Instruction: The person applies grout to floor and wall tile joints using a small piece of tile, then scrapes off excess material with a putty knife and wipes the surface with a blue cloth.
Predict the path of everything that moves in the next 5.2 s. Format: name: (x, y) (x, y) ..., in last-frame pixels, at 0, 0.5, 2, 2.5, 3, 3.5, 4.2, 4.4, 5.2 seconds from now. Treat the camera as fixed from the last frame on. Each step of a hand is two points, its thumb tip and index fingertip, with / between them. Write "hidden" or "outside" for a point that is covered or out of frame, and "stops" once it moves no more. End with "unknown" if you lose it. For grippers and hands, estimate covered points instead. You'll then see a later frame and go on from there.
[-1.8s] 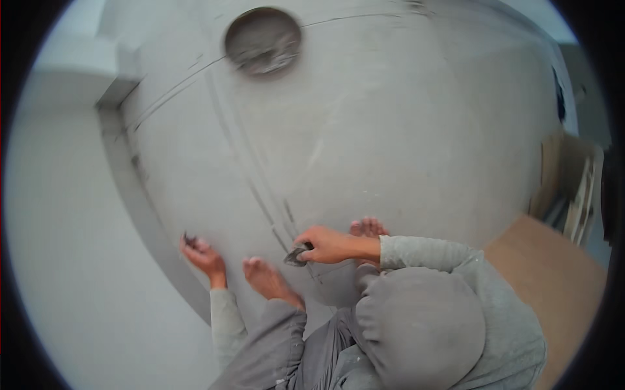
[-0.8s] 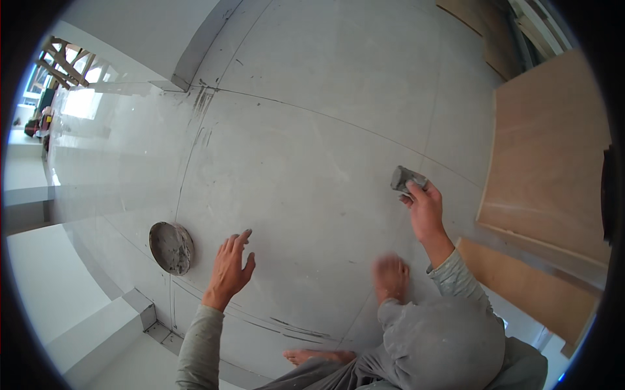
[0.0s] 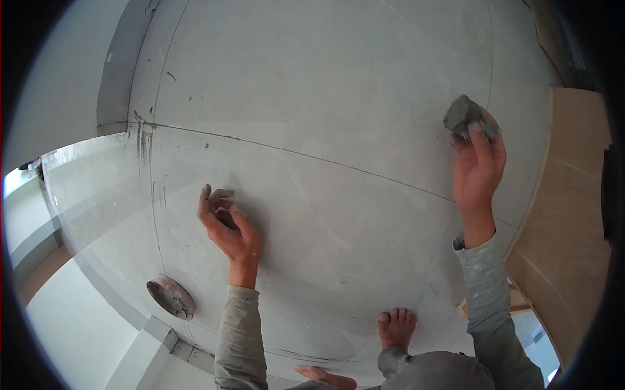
small grout-covered tile piece: (468, 117) (418, 49) hidden hidden hidden hidden hidden hidden hidden
left hand: (232, 209)/(205, 187) (241, 160)/(223, 125) unknown
right hand: (483, 122)/(476, 103) (426, 53)/(424, 40) unknown

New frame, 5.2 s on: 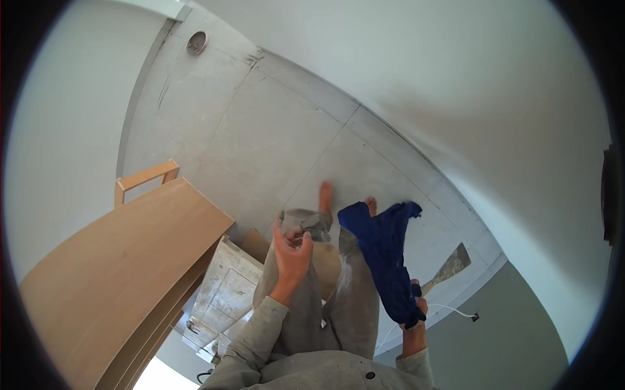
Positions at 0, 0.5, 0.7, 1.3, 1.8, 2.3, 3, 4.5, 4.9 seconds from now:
small grout-covered tile piece: (311, 224) (186, 204) (156, 201) (120, 162) (108, 144) (95, 106) (151, 53) (200, 52) (202, 53)
putty knife: (442, 274) (234, 136) (161, 92) (132, 52) (163, 56) (169, 88) (221, 89) (204, 150) (204, 152)
blue cloth: (388, 258) (178, 182) (133, 149) (134, 87) (170, 76) (182, 73) stops
left hand: (305, 234)/(279, 214) (182, 209)/(170, 209) (151, 206)/(143, 209) (116, 164)/(110, 170) (104, 146)/(100, 149) (90, 106)/(89, 96) (146, 52)/(148, 38) (195, 50)/(200, 37) (197, 52)/(202, 38)
right hand: (413, 298)/(410, 287) (200, 206)/(198, 193) (135, 150)/(139, 144) (128, 79)/(134, 77) (160, 74)/(167, 72) (162, 104)/(169, 107) (217, 101)/(221, 104) (198, 159)/(201, 162) (199, 163)/(202, 165)

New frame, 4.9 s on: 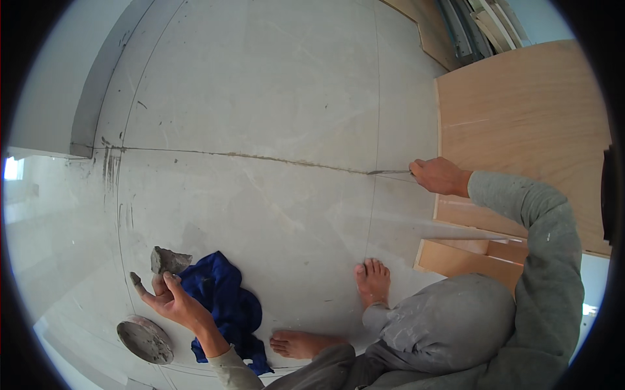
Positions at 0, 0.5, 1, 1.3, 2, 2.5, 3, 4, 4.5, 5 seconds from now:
small grout-covered tile piece: (169, 261) (175, 255) (178, 247) (174, 247) (174, 241) (185, 224) (196, 208) (179, 199) (179, 199) (194, 211)
putty knife: (395, 173) (429, 149) (393, 63) (393, 75) (398, 119) (396, 198) (377, 259) (337, 364) (332, 380) (371, 353)
left hand: (164, 273)/(137, 273) (167, 265)/(141, 264) (173, 256)/(142, 255) (168, 257)/(140, 255) (168, 254)/(140, 251) (177, 237)/(146, 231) (186, 216)/(148, 197) (173, 202)/(141, 187) (171, 204)/(141, 186) (183, 219)/(151, 199)
right hand: (417, 177)/(418, 170) (431, 150)/(433, 144) (393, 70)/(394, 75) (390, 85)/(392, 90) (395, 138)/(400, 143) (390, 223)/(398, 220) (371, 288)/(378, 283) (334, 381)/(340, 376) outside (363, 375)/(369, 371)

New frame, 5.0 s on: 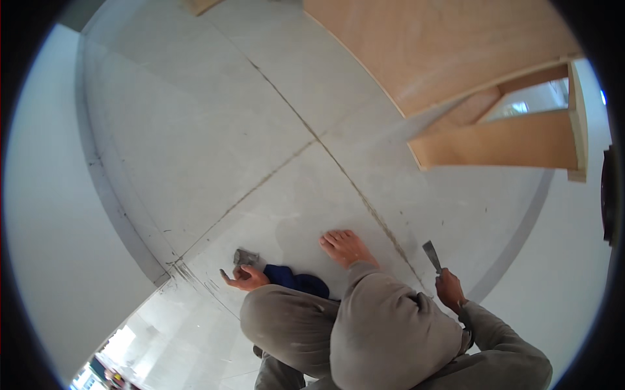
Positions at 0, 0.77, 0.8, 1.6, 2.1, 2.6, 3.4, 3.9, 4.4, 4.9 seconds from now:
small grout-covered tile piece: (245, 257) (174, 148) (174, 146) (178, 143) (181, 140) (181, 139) (181, 140) stops
putty knife: (434, 259) (225, 24) (224, 24) (190, 61) (121, 108) (115, 118) (122, 110) (156, 70) (227, 13) outside
left hand: (243, 266)/(220, 271) (169, 157)/(152, 164) (169, 154)/(152, 162) (178, 149)/(160, 156) (183, 144)/(167, 152) (185, 143)/(169, 150) (183, 144)/(167, 151) (181, 145)/(165, 152) (180, 147)/(162, 155) (176, 149)/(159, 156)
right hand: (438, 281)/(441, 275) (234, 34)/(241, 33) (234, 34)/(241, 32) (204, 67)/(205, 61) (132, 100)/(135, 96) (125, 107)/(129, 105) (133, 99)/(134, 96) (167, 61)/(168, 58) (234, 9)/(235, 6) outside

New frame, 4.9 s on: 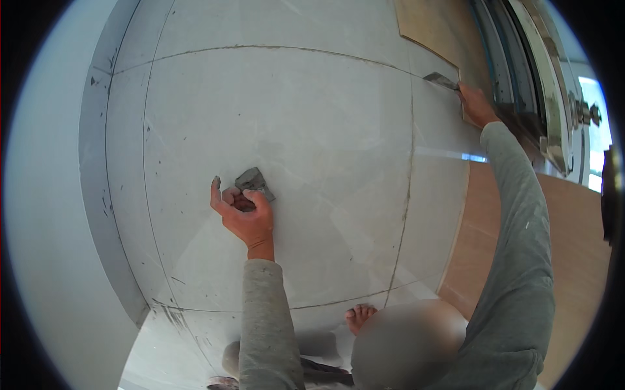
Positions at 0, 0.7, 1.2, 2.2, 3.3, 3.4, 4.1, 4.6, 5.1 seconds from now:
small grout-covered tile piece: (254, 183) (244, 242) outside outside outside outside hidden hidden outside
putty knife: (447, 83) (436, 158) (433, 180) stops
blue cloth: hidden outside (276, 380) (345, 339) (395, 299) (410, 265) (443, 94) (427, 183) (228, 104)
left hand: (248, 191)/(214, 177) (241, 251)/(197, 245) outside outside outside outside outside (279, 337)/(282, 336) outside
right hand: (461, 93)/(460, 85) (430, 167)/(440, 158) (304, 371)/(281, 382) (365, 279)/(354, 288) (378, 291)/(374, 281) (391, 253)/(394, 238) (435, 83)/(445, 72) (408, 169)/(411, 144) (191, 111)/(180, 98)

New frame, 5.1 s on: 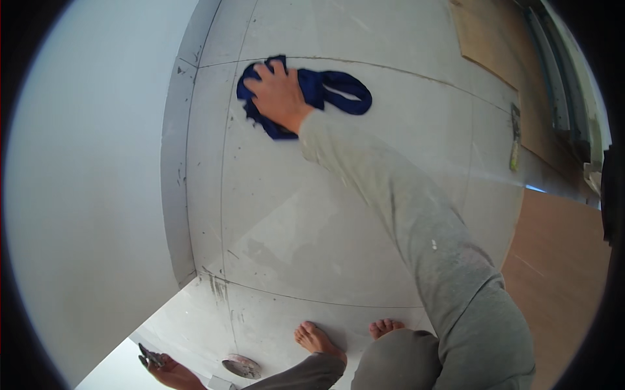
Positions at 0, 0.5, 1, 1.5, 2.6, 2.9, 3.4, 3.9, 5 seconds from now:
small grout-covered tile piece: (149, 356) (161, 341) (170, 259) hidden hidden outside (281, 49) (230, 103) (183, 135)
blue cloth: (293, 95) (378, 74) (460, 198) (387, 311) (382, 357) (424, 320) hidden hidden hidden
left hand: (166, 359)/(152, 347) (157, 343)/(152, 335) (159, 255)/(157, 236) (203, 55)/(200, 31) unknown
right hand: (261, 99)/(252, 86) (372, 56)/(373, 39) (455, 187)/(474, 174) (378, 312)/(399, 314) (395, 351)/(403, 364) (428, 314)/(447, 318) (315, 84)/(316, 79) (239, 108)/(233, 105) (185, 126)/(180, 134)

